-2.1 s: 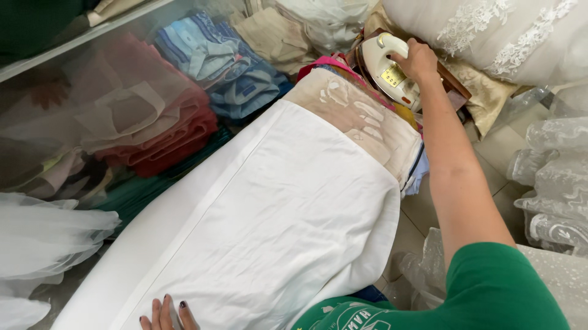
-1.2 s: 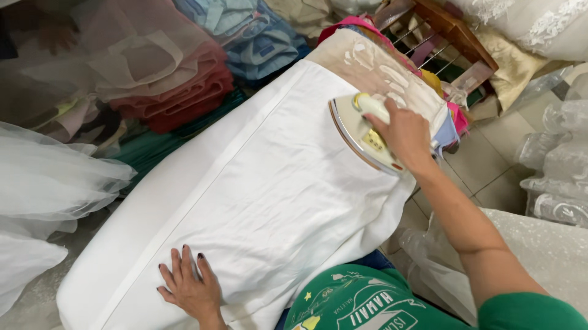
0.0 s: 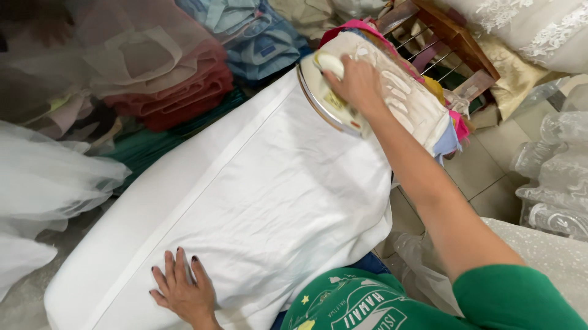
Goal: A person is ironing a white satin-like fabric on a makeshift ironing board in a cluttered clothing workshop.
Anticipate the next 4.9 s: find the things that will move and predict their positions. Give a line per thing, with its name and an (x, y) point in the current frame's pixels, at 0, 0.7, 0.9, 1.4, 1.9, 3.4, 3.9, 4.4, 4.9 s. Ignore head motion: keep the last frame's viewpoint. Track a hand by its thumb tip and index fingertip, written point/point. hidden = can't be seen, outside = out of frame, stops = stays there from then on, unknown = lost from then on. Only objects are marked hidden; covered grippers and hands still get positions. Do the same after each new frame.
cream electric iron: (334, 93) (324, 174) (284, 122) (301, 205) (235, 155) (389, 154) (339, 89) (386, 158) (326, 88)
right hand: (323, 76)/(342, 76) (318, 172)/(339, 162) (271, 116)/(288, 102) (293, 212)/(305, 195) (215, 161)/(227, 142) (381, 142)/(405, 144) (323, 76)/(344, 76) (375, 145)/(397, 146) (311, 74)/(330, 75)

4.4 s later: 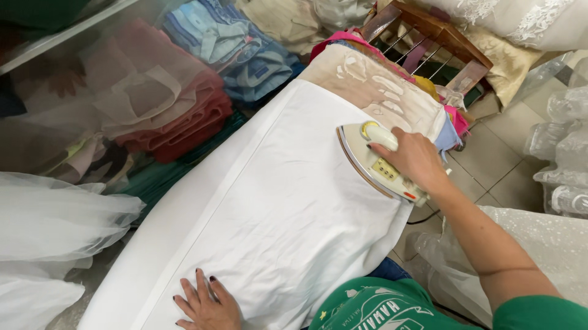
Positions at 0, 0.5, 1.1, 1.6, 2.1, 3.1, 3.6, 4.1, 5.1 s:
cream electric iron: (382, 161) (315, 100) (327, 166) (295, 168) (260, 199) (208, 253) (312, 158) (330, 192) (293, 192)
left hand: (212, 286)/(200, 277) (212, 286)/(199, 276) (212, 287)/(200, 277) (214, 289)/(200, 277) (213, 289)/(201, 278) outside (198, 316)/(182, 307) (206, 306)/(182, 298) (206, 304)/(182, 298)
right hand: (370, 150)/(393, 148) (298, 89)/(318, 87) (311, 161)/(334, 155) (284, 175)/(296, 158) (247, 213)/(252, 186) (188, 277)/(195, 247) (299, 163)/(308, 137) (329, 205)/(333, 189) (289, 206)/(297, 182)

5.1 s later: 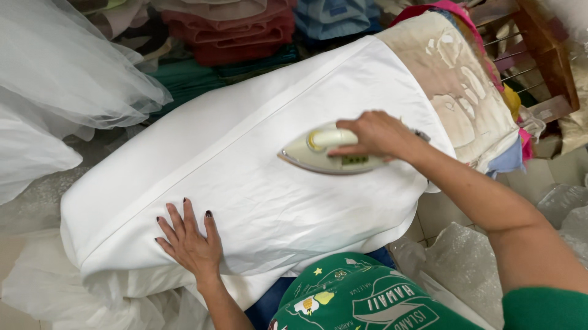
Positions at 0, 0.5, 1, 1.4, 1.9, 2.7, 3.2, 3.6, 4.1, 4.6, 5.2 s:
cream electric iron: (339, 149) (291, 137) (280, 143) (272, 148) (266, 156) (309, 141) (253, 167) (217, 191) (282, 223) (305, 169) (233, 190)
left hand: (208, 221)/(186, 207) (205, 222)/(185, 209) (203, 223)/(184, 210) (201, 224)/(184, 209) (201, 224)/(184, 210) (197, 225)/(183, 210) (165, 262)/(148, 250) (135, 300)/(124, 290) (140, 298)/(134, 287) (163, 279)/(158, 267) (152, 288)/(147, 276)
right hand: (331, 161)/(345, 141) (284, 149)/(288, 126) (270, 156)/(279, 133) (262, 161)/(270, 138) (255, 169)/(261, 148) (297, 154)/(309, 129) (235, 185)/(247, 159) (196, 210)/(207, 183) (270, 250)/(281, 222) (288, 180)/(301, 160) (209, 207)/(224, 181)

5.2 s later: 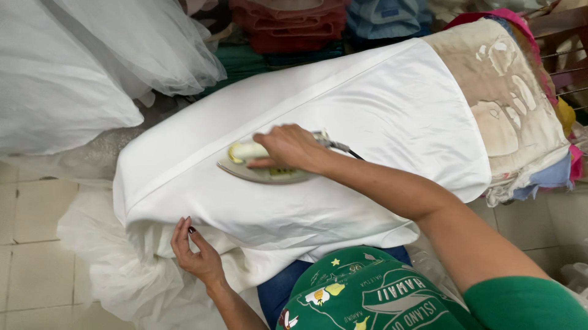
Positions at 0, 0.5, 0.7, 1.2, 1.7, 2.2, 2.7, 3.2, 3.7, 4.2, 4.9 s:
cream electric iron: (272, 159) (289, 191) (279, 192) (290, 181) (377, 129) (399, 184) (475, 111) (443, 83) (446, 99) (419, 88) (380, 105)
left hand: (189, 235)/(187, 224) (177, 243)/(175, 231) (178, 241)/(175, 229) (175, 245)/(173, 234) (223, 205)/(226, 193) (241, 187)/(242, 175) (238, 188)/(237, 178) (239, 189)/(238, 179) stops
right hand: (249, 171)/(265, 150) (268, 214)/(282, 192) (258, 213)/(272, 190) (271, 202)/(284, 181) (366, 134)/(385, 119) (393, 193)/(408, 178) (472, 91)/(492, 94) (438, 65)/(455, 64) (440, 80)/(457, 77) (406, 82)/(429, 84) (363, 99)/(383, 93)

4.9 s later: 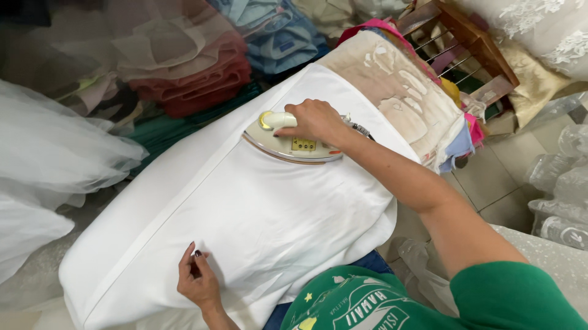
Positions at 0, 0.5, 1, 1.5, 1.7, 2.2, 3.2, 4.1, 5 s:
cream electric iron: (296, 136) (381, 107) (375, 113) (333, 75) (332, 74) (348, 116) (336, 119) (312, 171) (378, 160)
right hand: (278, 136)/(296, 124) (371, 96)/(392, 88) (365, 99)/(386, 93) (320, 60)/(343, 61) (318, 59)/(341, 60) (335, 104)/(358, 103) (324, 109)/(343, 101) (299, 181)/(312, 165) (367, 151)/(383, 145)

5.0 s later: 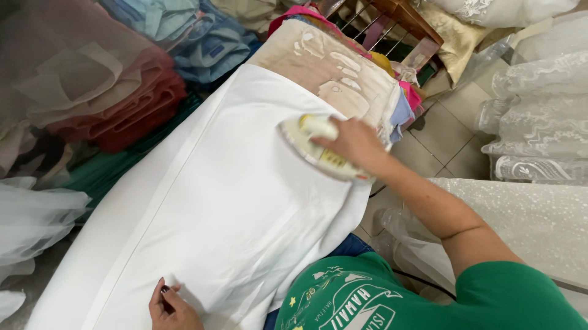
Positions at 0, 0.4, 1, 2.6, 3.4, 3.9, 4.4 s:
cream electric iron: (326, 149) (327, 121) (312, 132) (319, 77) (367, 24) (367, 21) hidden
white satin fabric: (219, 209) (219, 209) (219, 209) (219, 209) (219, 209) (219, 209) (235, 207)
right hand: (311, 145)/(327, 134) (312, 109)/(334, 99) (298, 127)/(317, 115) (308, 68)/(328, 62) (350, 11)/(379, 6) (356, 1)/outside (340, 133)/(351, 129)

